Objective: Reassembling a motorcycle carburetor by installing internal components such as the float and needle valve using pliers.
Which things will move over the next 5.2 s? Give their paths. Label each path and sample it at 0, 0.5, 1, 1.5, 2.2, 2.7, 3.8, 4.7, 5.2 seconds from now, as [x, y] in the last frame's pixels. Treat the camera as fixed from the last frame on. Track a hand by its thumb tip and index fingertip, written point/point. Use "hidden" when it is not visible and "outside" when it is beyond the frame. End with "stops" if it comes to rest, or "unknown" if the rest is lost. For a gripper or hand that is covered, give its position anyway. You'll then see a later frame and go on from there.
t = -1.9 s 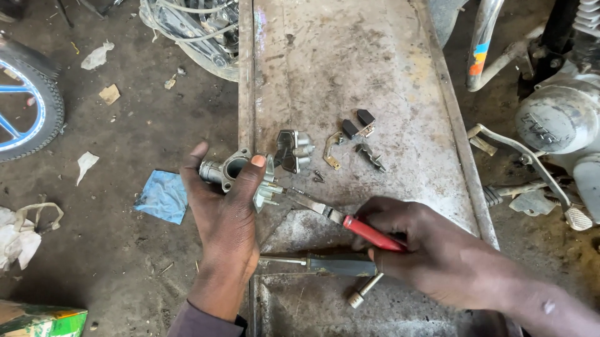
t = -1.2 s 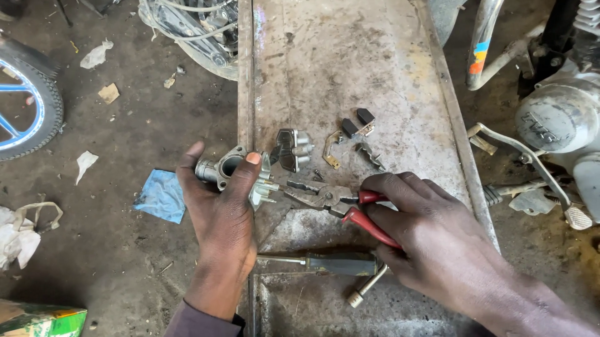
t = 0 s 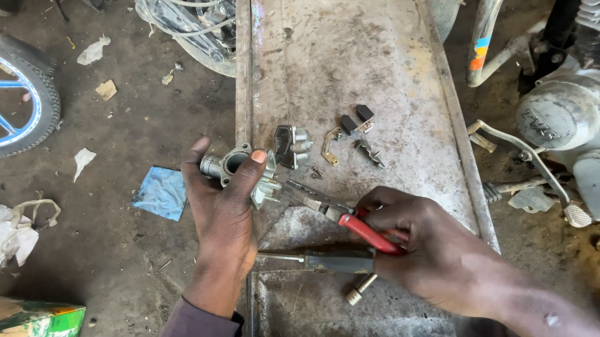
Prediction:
red-handled pliers: [341, 215] [342, 204] [342, 220] [344, 203] [341, 212] [342, 210] [339, 221] [338, 221] [340, 208]
right hand: [341, 258]/[331, 260] [365, 235]/[363, 221] [378, 268]/[341, 252] [357, 229]/[359, 223] [382, 259]/[335, 239] [353, 238]/[350, 220] [372, 271]/[349, 265] [372, 270]/[348, 265] [353, 236]/[363, 230]

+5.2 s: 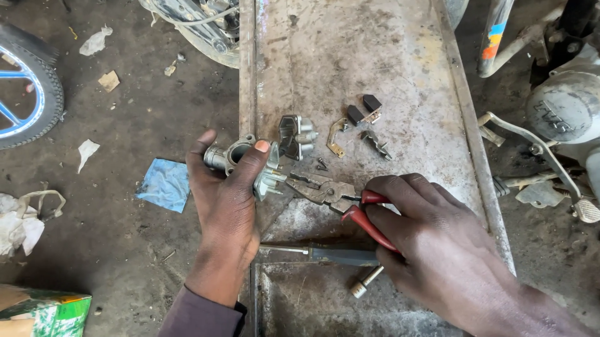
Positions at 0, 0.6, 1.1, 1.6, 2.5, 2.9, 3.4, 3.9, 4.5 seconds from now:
red-handled pliers: [347, 200] [345, 208] [346, 210] [344, 207] [345, 205] [350, 193] [346, 199] [342, 215] [344, 204]
left hand: [261, 147]/[216, 133] [261, 146]/[217, 132] [262, 145]/[219, 132] [258, 144]/[216, 134] [257, 144]/[217, 137] [233, 148]/[237, 148] [243, 133]/[241, 143] [253, 139]/[248, 148] [252, 140]/[244, 148]
right hand: [360, 230]/[370, 223] [387, 258]/[356, 238] [387, 259]/[347, 238] [373, 243]/[357, 222] [386, 257]/[375, 258] [392, 247]/[362, 226] [387, 240]/[363, 218] [384, 267]/[351, 256] [374, 239]/[365, 222]

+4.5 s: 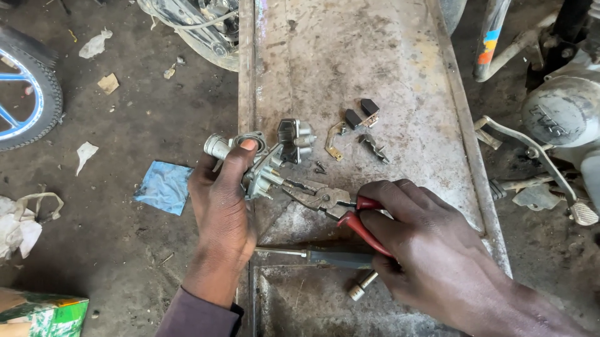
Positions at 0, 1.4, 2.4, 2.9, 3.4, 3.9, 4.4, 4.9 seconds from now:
left hand: [251, 143]/[244, 151] [257, 144]/[236, 167] [252, 143]/[242, 159] [251, 143]/[244, 157] [252, 143]/[246, 156] [252, 142]/[247, 150] [253, 144]/[250, 149] [249, 142]/[236, 166]
right hand: [372, 241]/[363, 224] [384, 270]/[350, 259] [381, 267]/[341, 246] [386, 263]/[344, 246] [383, 256]/[351, 237] [385, 262]/[348, 244] [378, 243]/[371, 222] [356, 227]/[368, 217]

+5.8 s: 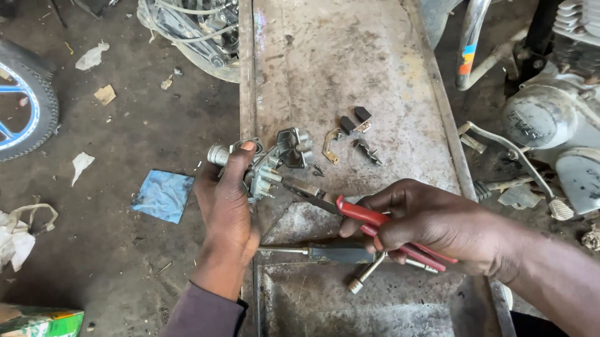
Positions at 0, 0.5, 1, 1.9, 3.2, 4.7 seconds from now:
red-handled pliers: [338, 206] [351, 201] [340, 199] [343, 203] [341, 202] [341, 208]
left hand: [249, 143]/[240, 163] [249, 142]/[243, 165] [250, 146]/[245, 153] [256, 147]/[250, 149] [256, 147]/[249, 153] [255, 145]/[249, 155]
right hand: [374, 248]/[339, 233] [382, 243]/[359, 218] [372, 236]/[357, 211] [375, 237]/[355, 218] [378, 239]/[362, 216] [379, 252]/[344, 222]

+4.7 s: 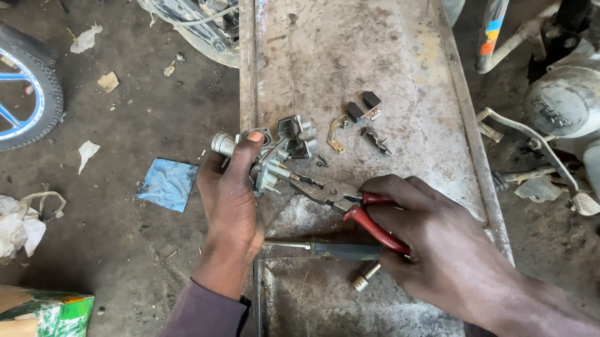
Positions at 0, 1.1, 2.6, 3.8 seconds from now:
left hand: [257, 134]/[250, 145] [258, 136]/[237, 164] [254, 137]/[250, 141] [249, 140]/[245, 145]
right hand: [389, 251]/[352, 219] [379, 243]/[363, 218] [384, 245]/[364, 218] [381, 259]/[371, 251]

